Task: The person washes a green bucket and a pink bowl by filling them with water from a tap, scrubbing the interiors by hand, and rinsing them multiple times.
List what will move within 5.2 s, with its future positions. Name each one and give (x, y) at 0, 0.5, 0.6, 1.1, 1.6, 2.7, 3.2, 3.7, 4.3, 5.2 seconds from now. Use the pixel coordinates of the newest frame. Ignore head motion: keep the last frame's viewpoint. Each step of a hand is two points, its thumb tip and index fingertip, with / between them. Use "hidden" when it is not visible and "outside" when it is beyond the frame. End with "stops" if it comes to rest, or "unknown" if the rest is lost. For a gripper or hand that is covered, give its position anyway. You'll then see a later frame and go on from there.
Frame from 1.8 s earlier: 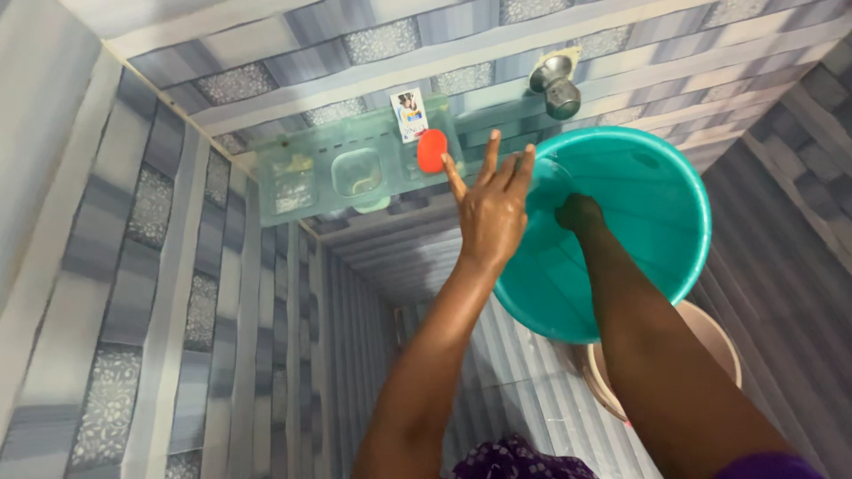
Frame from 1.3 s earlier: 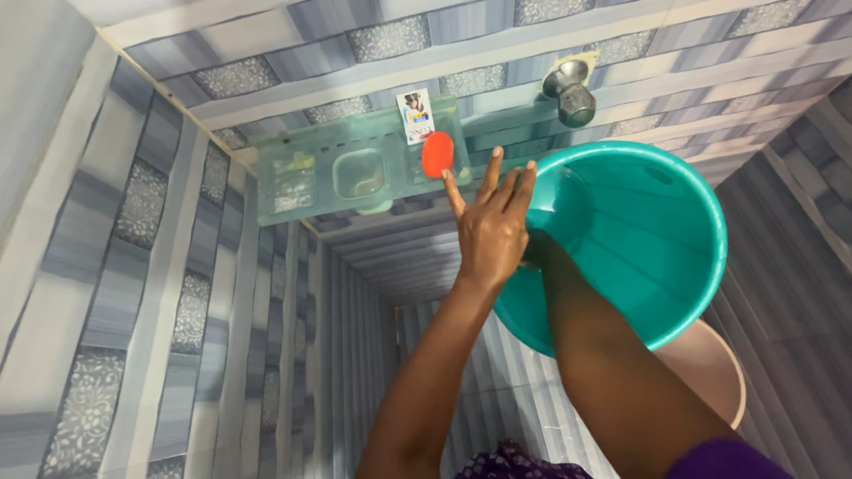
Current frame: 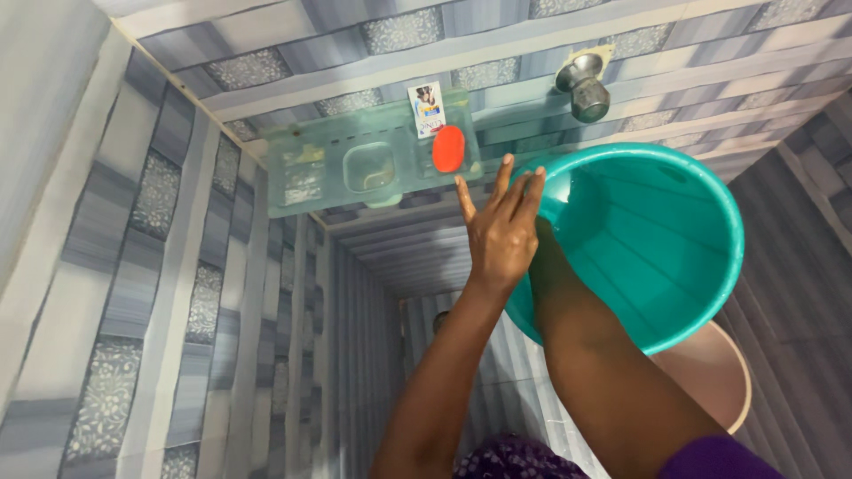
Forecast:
green plastic bucket: (623, 247) (623, 251) (621, 253) (627, 252) (623, 260) (622, 248) (634, 251) (630, 255) (653, 293) (687, 322)
left hand: (518, 205)/(540, 171) (517, 203)/(535, 171) (520, 203)/(537, 171) (526, 205)/(548, 173) (530, 202)/(553, 172) (531, 200)/(554, 167) (538, 206)/(560, 170) (541, 197)/(560, 170) (579, 241)/(601, 207) (617, 270)/(649, 231)
right hand: (513, 186)/(508, 189) (576, 169)/(586, 152) (574, 173)/(586, 155) (553, 206)/(559, 177) (576, 239)/(572, 231) (618, 160)/(617, 159) (521, 259)/(512, 240) (691, 294)/(697, 268) (693, 338)/(700, 312) (725, 370)/(735, 343)

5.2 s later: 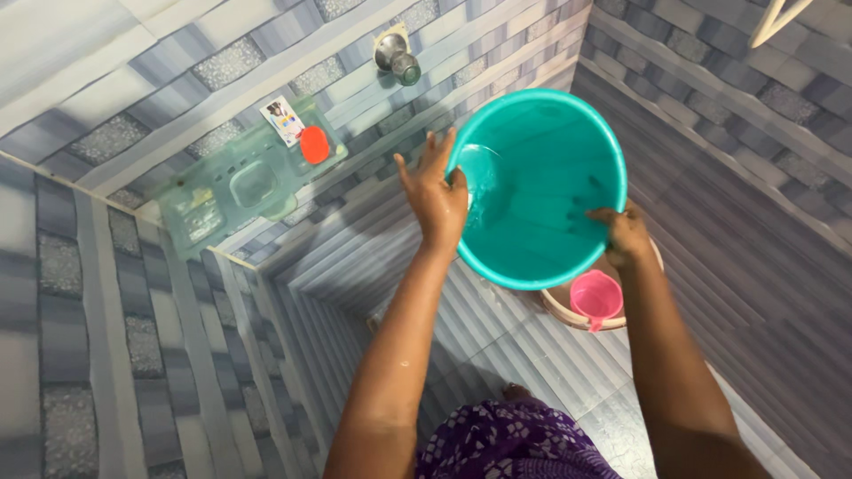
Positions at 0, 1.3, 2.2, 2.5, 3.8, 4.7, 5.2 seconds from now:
green plastic bucket: (535, 189) (520, 186) (520, 184) (504, 188) (494, 165) (496, 160) (504, 165)
left hand: (457, 172)/(454, 131) (445, 167)/(443, 136) (437, 174)/(439, 161) (419, 180)/(421, 165) (409, 150)/(412, 129) (418, 183)/(398, 151) (440, 177)/(421, 148)
right hand: (592, 215)/(592, 192) (580, 213)/(581, 189) (584, 202)/(583, 174) (568, 204)/(568, 176) (554, 181)/(559, 167) (558, 174)/(571, 158) (480, 226)/(469, 214)

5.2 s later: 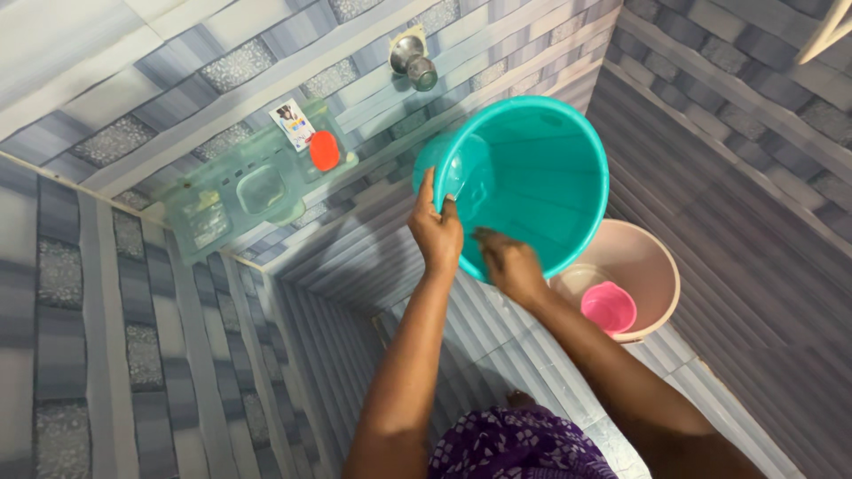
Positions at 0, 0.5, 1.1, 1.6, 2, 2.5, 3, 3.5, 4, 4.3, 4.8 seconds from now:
green plastic bucket: (516, 188) (488, 181) (487, 202) (500, 206) (534, 213) (559, 221) (576, 219) (547, 212) (523, 215) (515, 229) (535, 262)
left hand: (449, 197)/(432, 166) (419, 197)/(405, 161) (419, 209)/(403, 177) (441, 215)/(430, 177) (456, 224)/(444, 186) (475, 226)/(463, 186) (484, 224)/(476, 183) (471, 219)/(462, 182) (447, 221)/(430, 188) (447, 234)/(430, 199) (471, 256)/(459, 221)
right hand: (488, 248)/(477, 235) (460, 262)/(462, 255) (528, 243)/(540, 224) (457, 262)/(455, 262) (510, 222)/(517, 196) (463, 137)/(478, 132) (508, 195)/(518, 195) (471, 182)/(462, 181) (485, 303)/(486, 285) (531, 314)/(517, 297) (546, 347)/(534, 335)

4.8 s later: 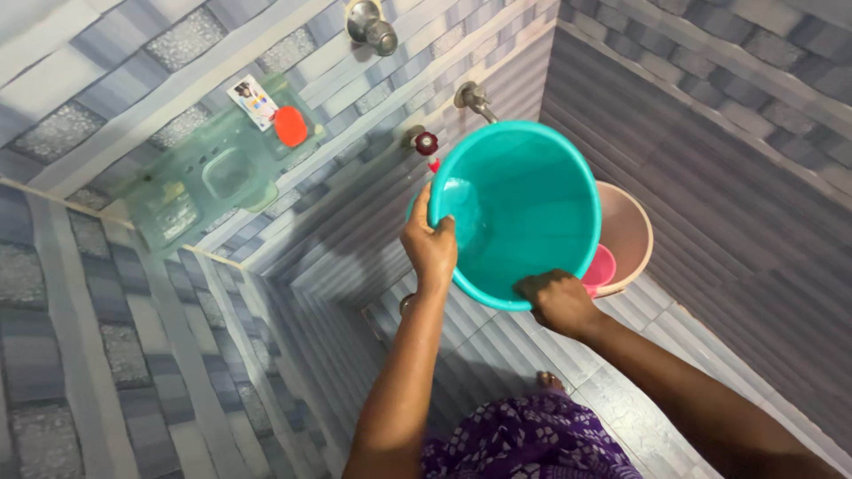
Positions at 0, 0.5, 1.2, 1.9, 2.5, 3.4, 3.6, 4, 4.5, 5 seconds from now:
green plastic bucket: (511, 216) (504, 253) (476, 316) (457, 331) (464, 355) (463, 246) (460, 245) (461, 247) (449, 246) (450, 246)
dark red tap knob: (425, 142) (425, 142) (425, 142) (425, 142) (425, 142) (435, 157) (435, 156) (436, 159) (425, 154) (425, 154)
left hand: (447, 217)/(431, 184) (454, 256)/(438, 231) (437, 279)/(422, 269) (445, 278)/(429, 268) (437, 274)/(423, 262) (451, 176)/(438, 151) (449, 170)/(441, 148) (447, 160)/(428, 156) (473, 223)/(459, 215) (469, 221)/(449, 212)
right hand: (532, 299)/(519, 290) (531, 319)/(528, 315) (496, 325)/(505, 321) (489, 306)/(494, 312) (488, 304)/(493, 318) (495, 230)/(503, 242) (493, 231)/(497, 242) stops

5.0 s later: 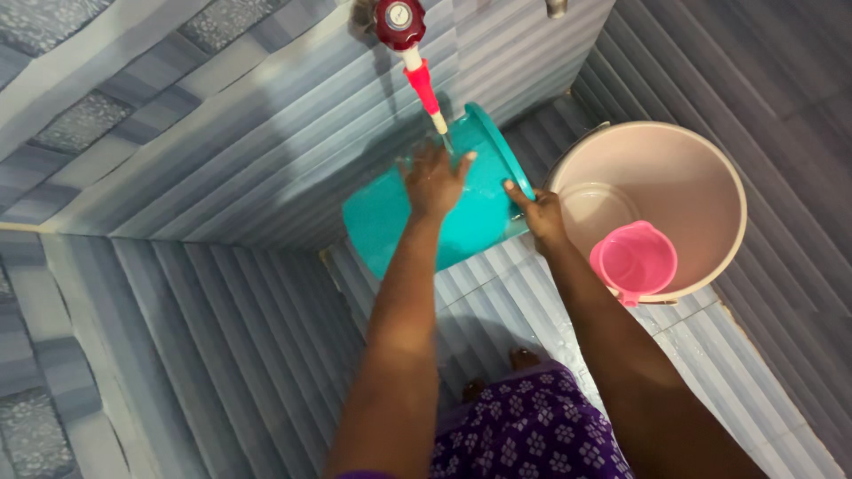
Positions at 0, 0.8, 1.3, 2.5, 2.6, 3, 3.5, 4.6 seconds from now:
green plastic bucket: (437, 196) (459, 213) (486, 199) (449, 204) (460, 205) (467, 208) (432, 212) (479, 176)
left hand: (472, 158)/(442, 138) (455, 204)/(439, 197) (429, 194)/(420, 198) (392, 250)/(392, 244) (400, 244)/(399, 240) (434, 231)/(430, 235) (434, 212)/(432, 204) (440, 214)/(433, 197)
right hand: (506, 184)/(508, 201) (473, 188)/(462, 176) (445, 151)/(436, 149) (468, 140)/(459, 135) (463, 149)/(453, 145) (407, 186)/(420, 185) (446, 207)/(449, 193) (447, 140)/(440, 132)

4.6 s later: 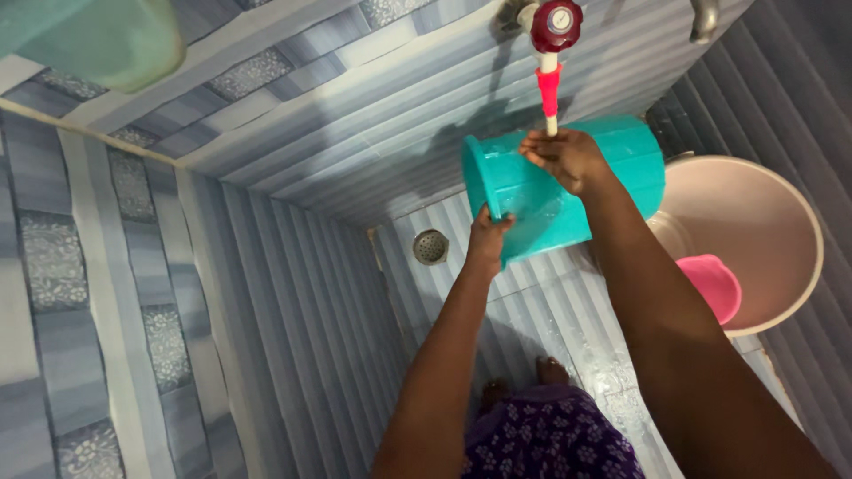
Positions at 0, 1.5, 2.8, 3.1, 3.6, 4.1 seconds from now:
green plastic bucket: (562, 189) (507, 239) (532, 221) (522, 195) (567, 208) (557, 213)
left hand: (513, 218)/(508, 200) (423, 277)/(435, 278) (540, 224)/(526, 211) (547, 251)/(558, 242) (542, 269)/(542, 270) (533, 274)/(534, 273)
right hand: (541, 146)/(534, 137) (548, 151)/(541, 144) (550, 159)/(540, 149) (551, 157)/(542, 145) (545, 167)/(546, 167) (546, 71)/(534, 33)

